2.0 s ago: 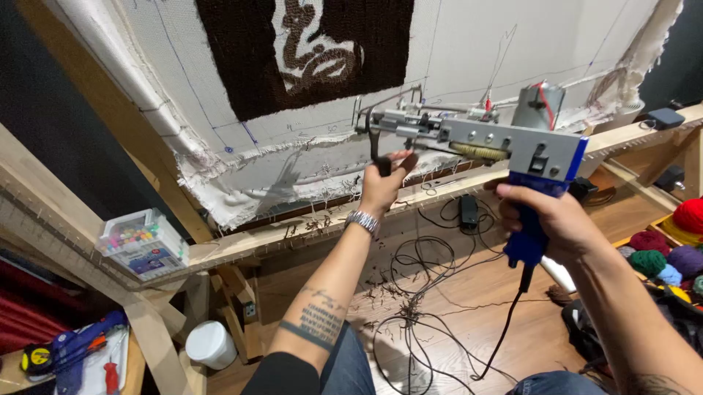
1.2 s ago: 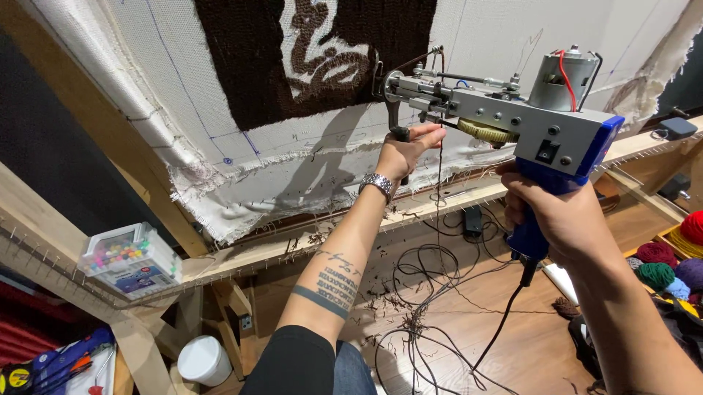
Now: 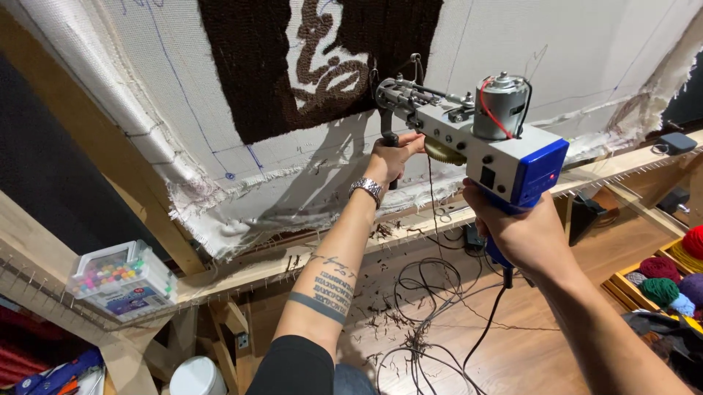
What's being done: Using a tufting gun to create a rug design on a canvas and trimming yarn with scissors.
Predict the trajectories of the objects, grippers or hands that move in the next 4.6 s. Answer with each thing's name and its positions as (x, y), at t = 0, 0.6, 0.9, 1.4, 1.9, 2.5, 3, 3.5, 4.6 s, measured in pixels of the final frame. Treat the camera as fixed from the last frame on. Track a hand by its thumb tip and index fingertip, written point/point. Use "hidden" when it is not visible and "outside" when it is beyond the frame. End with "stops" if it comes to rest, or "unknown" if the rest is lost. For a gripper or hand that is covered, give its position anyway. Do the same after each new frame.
blue and silver tufting gun: (475, 143) (474, 147) (468, 143) (467, 134) (465, 135) (464, 127) (521, 126) (603, 138) (590, 161)
dark brown yarn strand: (431, 187) (429, 186) (426, 185) hidden hidden hidden hidden (474, 181) (453, 223)
left hand: (427, 140)/(420, 136) (422, 139)/(412, 133) (417, 135)/(407, 130) (418, 126)/(410, 122) (414, 125)/(408, 122) (410, 112)/(410, 109) (438, 124)/(444, 115) (478, 131)/(492, 132) (468, 191)/(468, 196)
right hand: (469, 196)/(474, 204) (461, 185)/(464, 199) (453, 182)/(456, 197) (450, 180)/(453, 190) (442, 181)/(444, 185) (446, 171)/(444, 166) (514, 184)/(503, 168) (599, 205)/(576, 185) (587, 227)/(560, 205)

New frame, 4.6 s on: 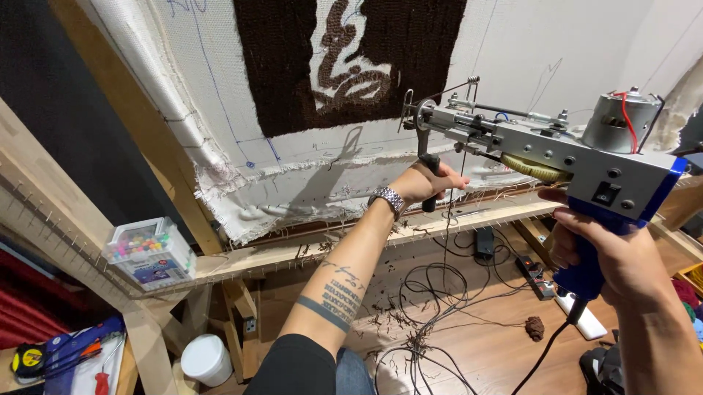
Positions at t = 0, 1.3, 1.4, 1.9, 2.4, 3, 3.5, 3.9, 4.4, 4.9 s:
blue and silver tufting gun: (571, 160) (556, 186) (551, 190) (504, 226) (393, 186) (393, 220) (424, 227) (449, 209) (522, 223) (538, 153)
small brown yarn ball: (534, 327) (534, 327) (534, 327) (534, 327) (534, 327) (528, 344) hidden hidden hidden hidden
dark brown yarn strand: (449, 214) (447, 238) (451, 240) (486, 303) (507, 339) (597, 233) (573, 215) (393, 316) (401, 278) (440, 198)
left hand: (465, 185)/(464, 191) (461, 209)/(459, 211) (460, 202)/(467, 200) (423, 228)/(426, 236) (339, 216)/(346, 212) (349, 247)/(354, 243) (363, 247)/(368, 251) (374, 229)/(380, 232) (424, 223)/(414, 218) (449, 142)/(451, 142)
right hand: (558, 216)/(540, 197) (553, 239)/(538, 215) (551, 241)/(543, 233) (516, 291)/(479, 267) (554, 376)/(561, 383) (652, 205)/(651, 213) (551, 225)/(547, 222) (541, 291)/(499, 257) (516, 265)/(515, 271) (518, 198)/(530, 197)

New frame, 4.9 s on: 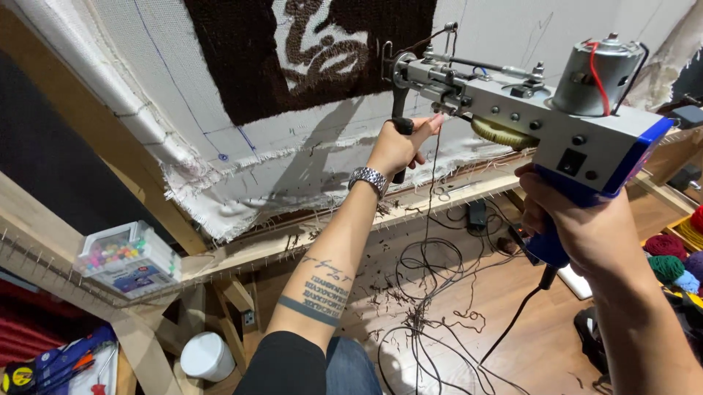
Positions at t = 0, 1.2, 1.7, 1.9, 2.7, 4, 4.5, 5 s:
blue and silver tufting gun: (540, 125) (455, 108) (459, 109) (451, 109) (452, 95) (585, 101) (525, 113) (504, 105)
dark brown yarn strand: (433, 181) (403, 166) (403, 163) (403, 159) hidden (440, 167) (418, 184) (407, 181)
left hand: (439, 119)/(441, 117) (403, 106)/(407, 104) (394, 106)/(391, 104) (391, 105)/(388, 104) (398, 86)/(374, 107) (459, 107)/(461, 116) (434, 137)/(434, 142) (427, 124)/(425, 134)
right hand: (522, 180)/(536, 177) (447, 158)/(456, 140) (433, 153)/(440, 165) (425, 152)/(431, 164) (429, 138)/(436, 142) (553, 172)/(532, 154) (509, 176)/(496, 160) (486, 161)/(487, 158)

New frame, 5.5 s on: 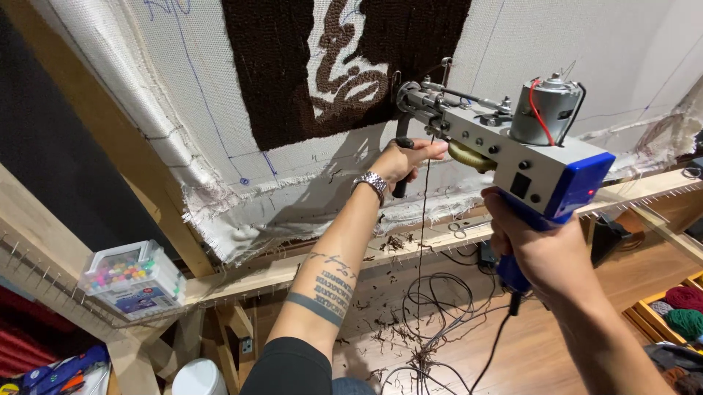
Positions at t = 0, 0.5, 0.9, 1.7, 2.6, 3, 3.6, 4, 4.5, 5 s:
blue and silver tufting gun: (501, 149) (485, 146) (489, 141) (584, 146) (595, 160) (574, 153) (572, 160) (501, 162) (497, 146) (490, 146)
dark brown yarn strand: (424, 208) (425, 190) (435, 194) (465, 200) (462, 218) (454, 218) (454, 218) (435, 200) (431, 186) (425, 188)
left hand: (445, 144)/(445, 152) (430, 133)/(433, 136) (429, 125)/(431, 128) (475, 145)/(486, 140) (483, 153)/(493, 158) (474, 154)/(480, 160) (479, 155)/(482, 158) (449, 144)/(443, 141) (432, 134)/(430, 137) (430, 133)/(429, 136)
right hand: (487, 200)/(499, 203) (465, 192)/(471, 196) (470, 186)/(472, 183) (567, 208)/(549, 194) (584, 228)/(564, 208) (565, 213)/(552, 205) (561, 218)/(546, 206) (498, 210)/(507, 197) (472, 187)/(473, 195) (469, 186)/(483, 200)

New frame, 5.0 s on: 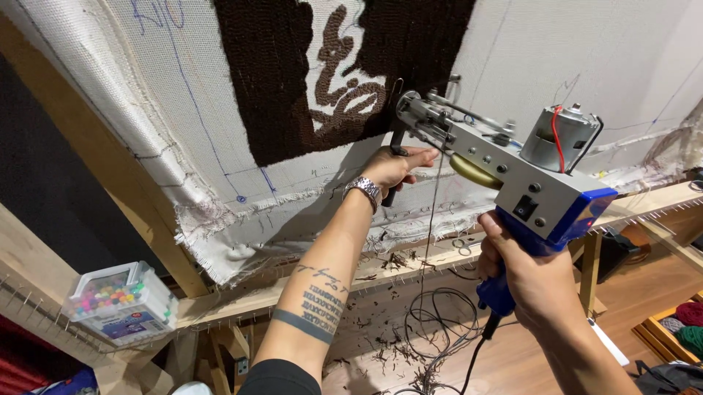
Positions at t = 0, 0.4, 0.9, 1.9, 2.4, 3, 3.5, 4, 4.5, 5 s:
blue and silver tufting gun: (505, 171) (505, 165) (527, 163) (687, 237) (531, 308) (516, 318) (515, 314) (537, 318) (502, 321) (521, 330)
dark brown yarn strand: (432, 214) (427, 189) (449, 206) (508, 255) hidden hidden hidden hidden hidden hidden
left hand: (437, 155)/(435, 157) (428, 139)/(437, 145) (441, 139)/(443, 143) (521, 206)/(531, 206) (422, 297)/(434, 327) (412, 319)/(411, 348) (440, 335)/(437, 335) (459, 333)/(446, 337) (416, 340)/(417, 350) (433, 328)/(437, 338)
right hand: (484, 219)/(501, 236) (483, 212)/(495, 220) (505, 215)/(514, 223) (668, 315)/(626, 289) (548, 368)/(563, 378) (529, 353)/(527, 342) (531, 333)/(528, 338) (560, 336)/(550, 336) (643, 381)/(540, 355) (478, 394)/(450, 338)

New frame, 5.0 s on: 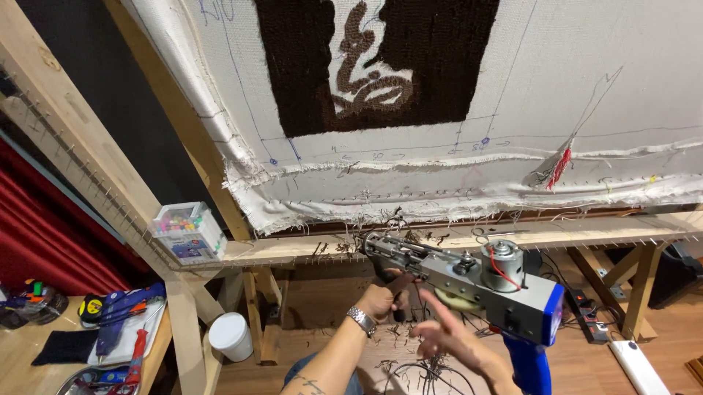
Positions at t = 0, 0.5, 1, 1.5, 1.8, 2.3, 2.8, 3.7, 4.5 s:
blue and silver tufting gun: (485, 296) (353, 210) (291, 188) (374, 229) (393, 229) (440, 252) (477, 285) (480, 285) (463, 241)
small brown yarn ball: (585, 328) (585, 328) (585, 328) outside outside outside stops
dark brown yarn strand: hidden (513, 344) (293, 254) outside (347, 314) (345, 295) (367, 310) (386, 306) (376, 270)
left hand: (409, 281)/(410, 289) (299, 241)/(301, 230) (253, 226)/(259, 228) (310, 243)/(307, 251) (317, 247)/(320, 247) (349, 252)/(354, 250) (382, 274)/(381, 265) (372, 276)/(386, 243) (392, 216)/(397, 214)
right hand: (424, 331)/(421, 291) (550, 375)/(564, 387) outside (700, 243)/(693, 250) (607, 295)/(614, 282) (438, 307)/(442, 281) (466, 329)/(470, 323) (467, 332)/(474, 321) (441, 292)/(442, 274)

